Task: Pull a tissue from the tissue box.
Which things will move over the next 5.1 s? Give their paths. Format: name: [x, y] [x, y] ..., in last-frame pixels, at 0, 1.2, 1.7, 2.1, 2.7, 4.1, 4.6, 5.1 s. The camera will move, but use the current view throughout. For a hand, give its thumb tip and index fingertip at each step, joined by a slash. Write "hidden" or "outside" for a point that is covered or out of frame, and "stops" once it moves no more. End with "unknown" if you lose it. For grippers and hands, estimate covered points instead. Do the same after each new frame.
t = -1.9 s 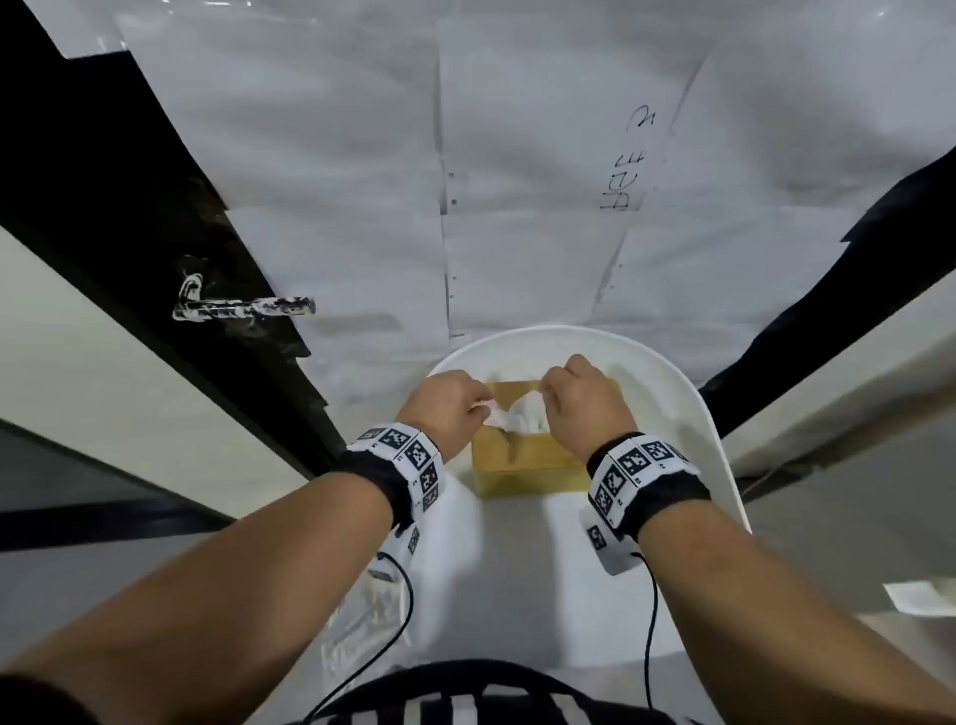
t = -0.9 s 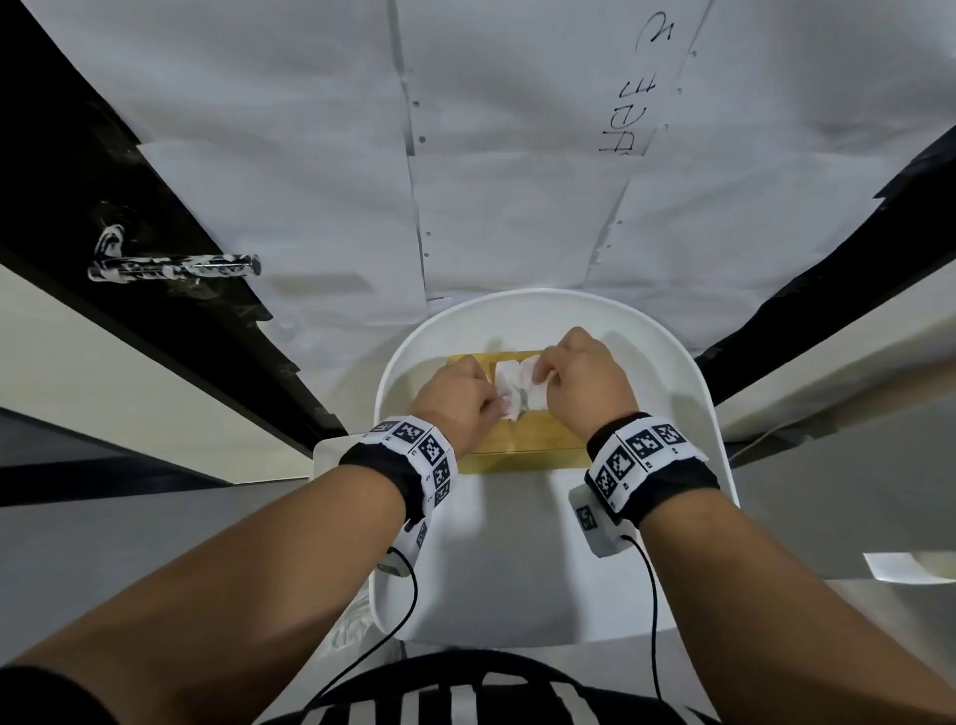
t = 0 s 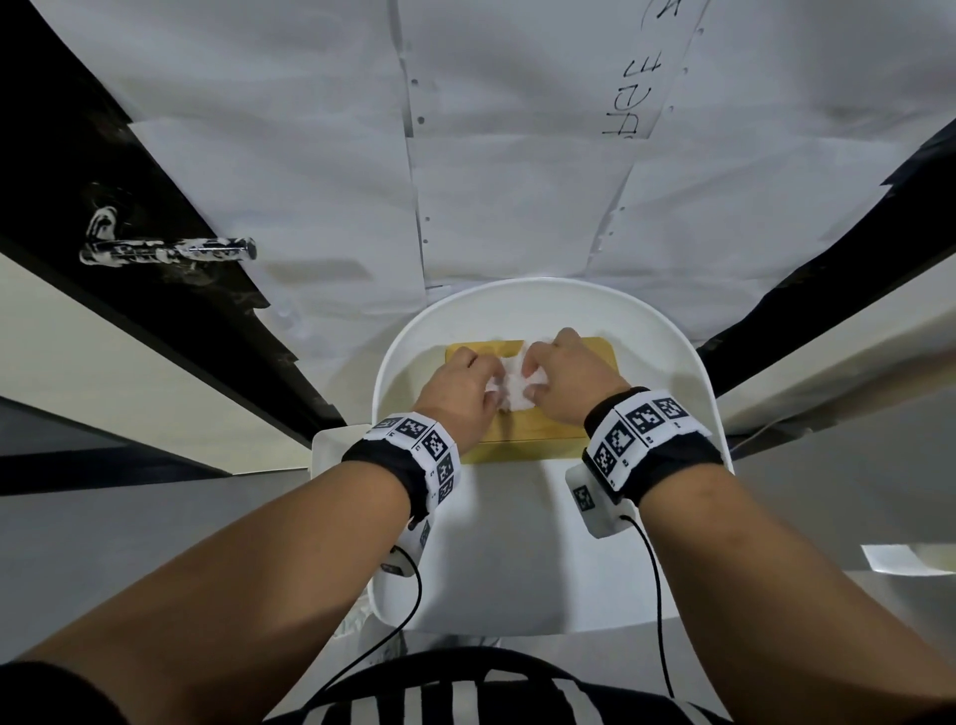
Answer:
white tissue: [515, 381] [514, 377] [523, 372] [501, 368] [512, 369] [508, 372] [508, 361] [525, 366]
left hand: [495, 393]/[499, 380] [473, 370]/[484, 362] [519, 367]/[492, 413] [472, 382]/[472, 372] [484, 384]/[489, 371] [473, 368]/[477, 357] [501, 358]/[490, 336] [496, 374]/[501, 344]
right hand: [529, 388]/[529, 375] [554, 379]/[532, 376] [550, 371]/[547, 365] [578, 344]/[557, 332] [572, 380]/[546, 375] [558, 387]/[529, 372] [529, 331]/[526, 330] [568, 348]/[542, 343]

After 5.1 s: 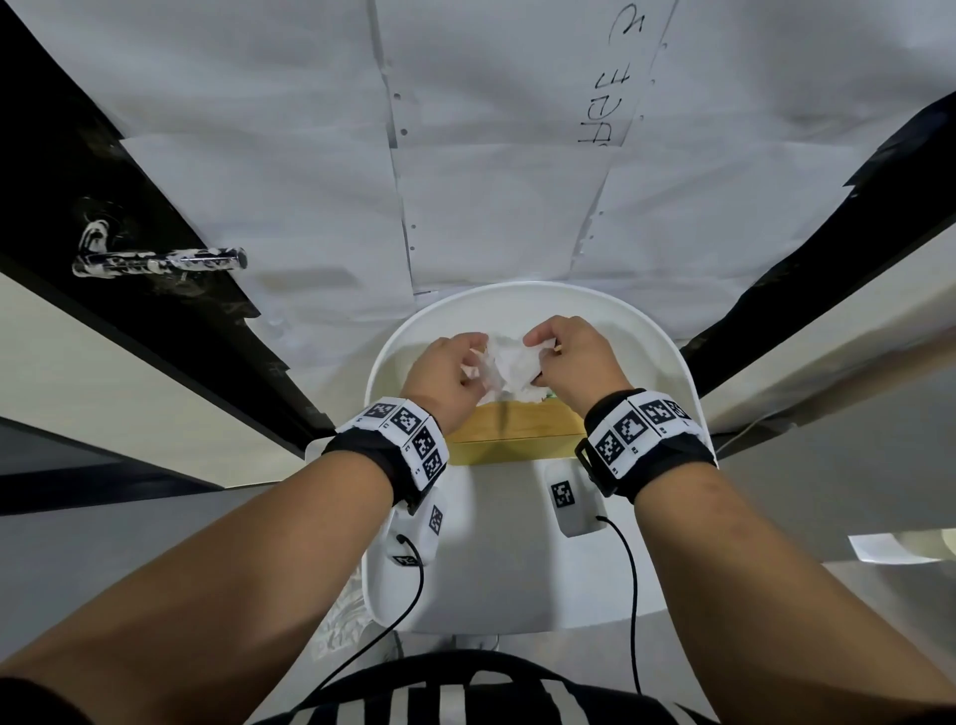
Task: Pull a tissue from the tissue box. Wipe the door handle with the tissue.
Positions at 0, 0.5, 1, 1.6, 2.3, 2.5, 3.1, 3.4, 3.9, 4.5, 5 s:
white tissue: [512, 366] [532, 359] [501, 359] [414, 350] [141, 334] [132, 315] [213, 230] [213, 287] [205, 277] [204, 270] [195, 270]
left hand: [484, 375]/[488, 346] [500, 404]/[517, 390] [466, 353]/[466, 323] [380, 346]/[384, 331] [101, 306]/[110, 298] [56, 291]/[62, 274] outside outside outside outside outside
right hand: [553, 348]/[528, 344] [572, 332]/[546, 316] [538, 327]/[519, 317] [438, 327]/[417, 297] [104, 286]/[128, 304] [83, 254]/[138, 298] [179, 204]/[201, 223] [211, 254]/[227, 258] [222, 267]/[235, 279] [238, 261]/[228, 276] [234, 258]/[219, 270]

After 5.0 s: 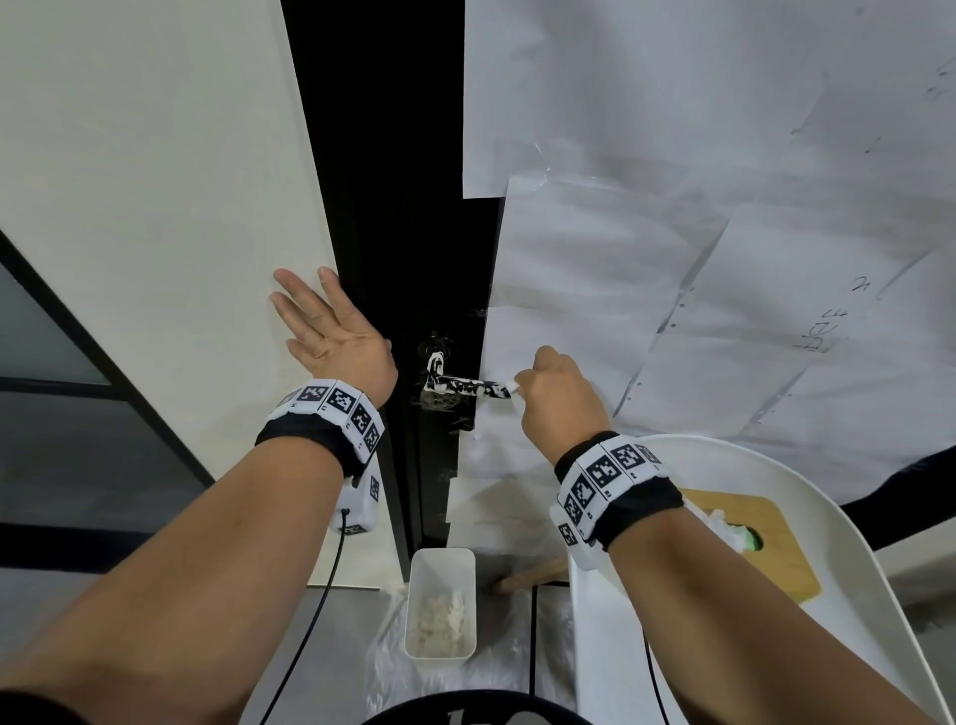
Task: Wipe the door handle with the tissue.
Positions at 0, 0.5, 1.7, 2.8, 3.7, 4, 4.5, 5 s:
left hand: [385, 339]/[315, 281] [388, 342]/[316, 281] [374, 308]/[315, 226] [374, 312]/[318, 227] [375, 318]/[316, 232] stops
right hand: [550, 395]/[535, 402] [547, 402]/[521, 396] [546, 410]/[526, 414] [557, 411]/[539, 408] [531, 411]/[523, 412] [523, 406]/[513, 417] [549, 407]/[530, 406] [538, 400]/[518, 390]

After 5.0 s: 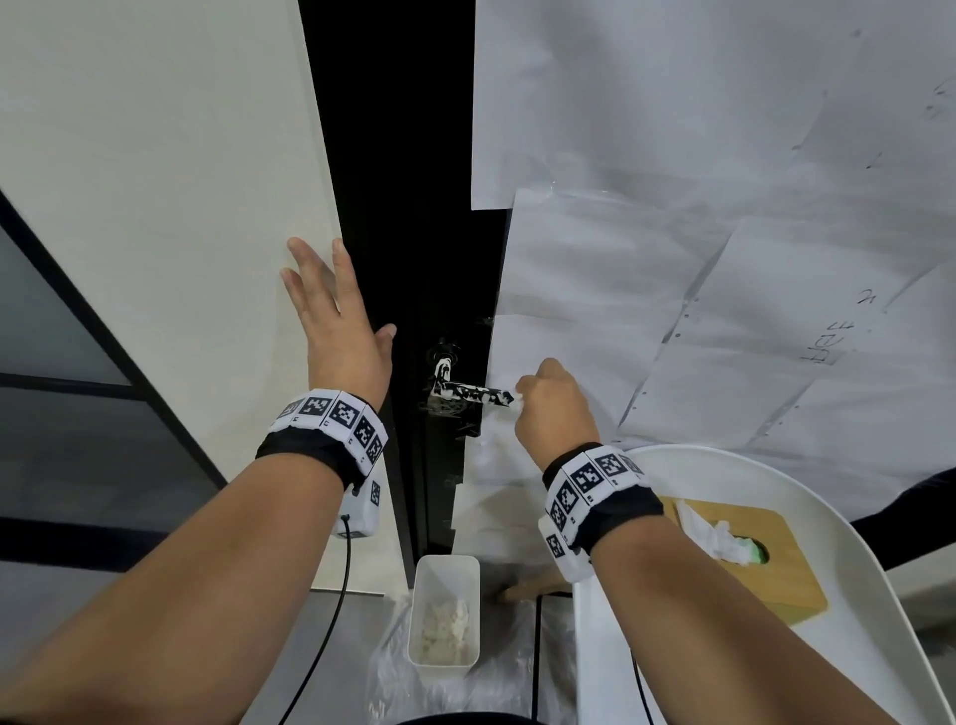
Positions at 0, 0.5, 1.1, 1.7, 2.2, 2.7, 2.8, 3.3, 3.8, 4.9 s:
white tissue: [515, 404] [502, 401] [491, 400] [505, 395] [504, 389] [518, 378] [525, 386] [512, 399] [545, 401] [503, 394]
right hand: [542, 407]/[523, 397] [532, 411]/[512, 398] [516, 406]/[495, 396] [536, 403]/[508, 385] [536, 400]/[504, 380] [542, 375]/[519, 362] [548, 383]/[524, 367] [539, 414]/[522, 406] [560, 402]/[551, 395] [537, 403]/[517, 396]

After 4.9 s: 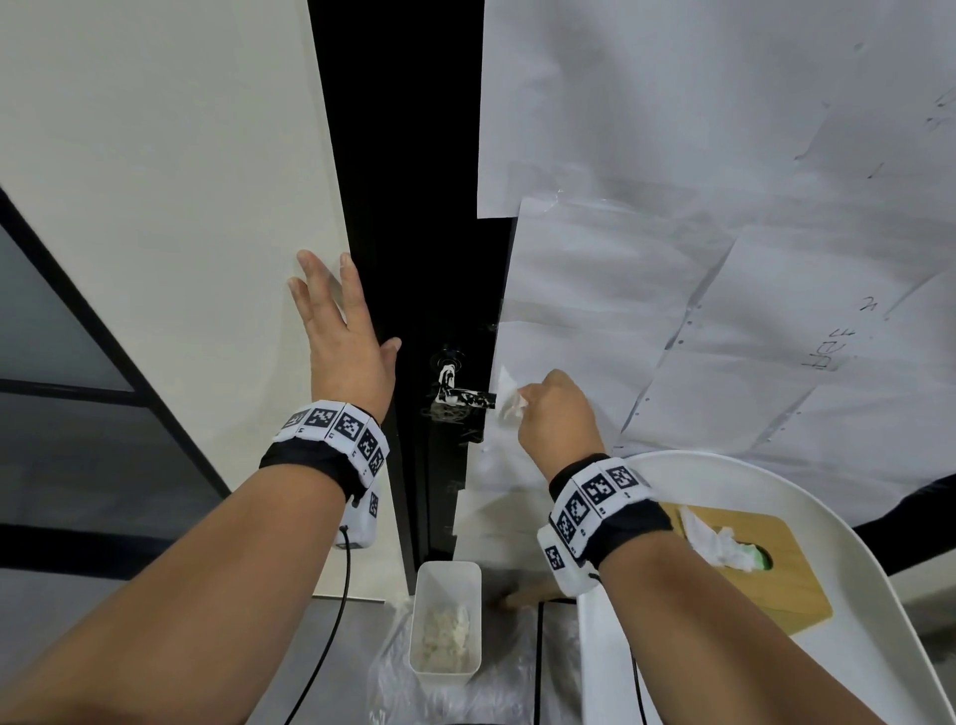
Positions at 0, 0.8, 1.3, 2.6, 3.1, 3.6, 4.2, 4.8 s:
white tissue: [508, 401] [472, 390] [444, 381] [443, 386] [436, 387] [462, 404] [465, 411] [460, 396]
left hand: [393, 338]/[341, 261] [388, 351]/[382, 292] [408, 331]/[417, 361] [418, 356]/[423, 360] [433, 360]/[441, 366] [422, 342]/[413, 359] [439, 387]/[438, 351] [433, 370]/[435, 382]
right hand: [541, 410]/[522, 402] [506, 398]/[484, 405] [476, 382]/[461, 385] [516, 416]/[479, 400] [486, 393]/[477, 348] [482, 386]/[490, 336] [501, 383]/[483, 356] [500, 386]/[492, 336]

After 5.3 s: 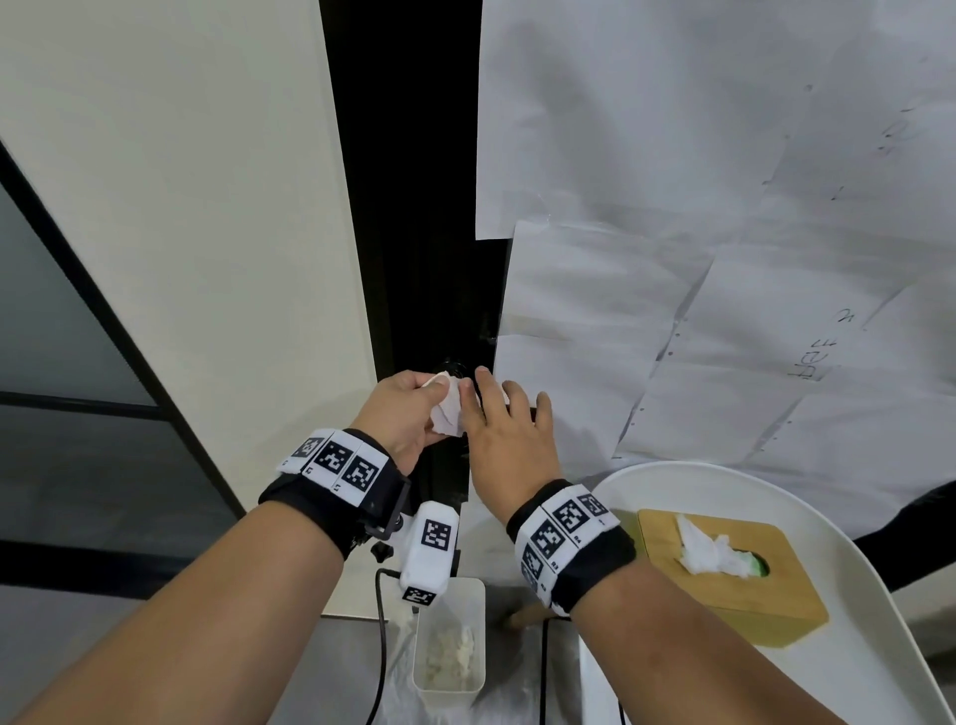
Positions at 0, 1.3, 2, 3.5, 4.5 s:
white tissue: [447, 405] [491, 409] [478, 413] [475, 402] [460, 406]
left hand: [444, 378]/[455, 383] [493, 424]/[482, 419] [466, 418]/[469, 413] [458, 438]/[471, 424] [445, 411]/[450, 413]
right hand: [480, 442]/[470, 381] [542, 440]/[514, 415] [544, 436]/[513, 411] [543, 427]/[520, 418] [545, 427]/[522, 419]

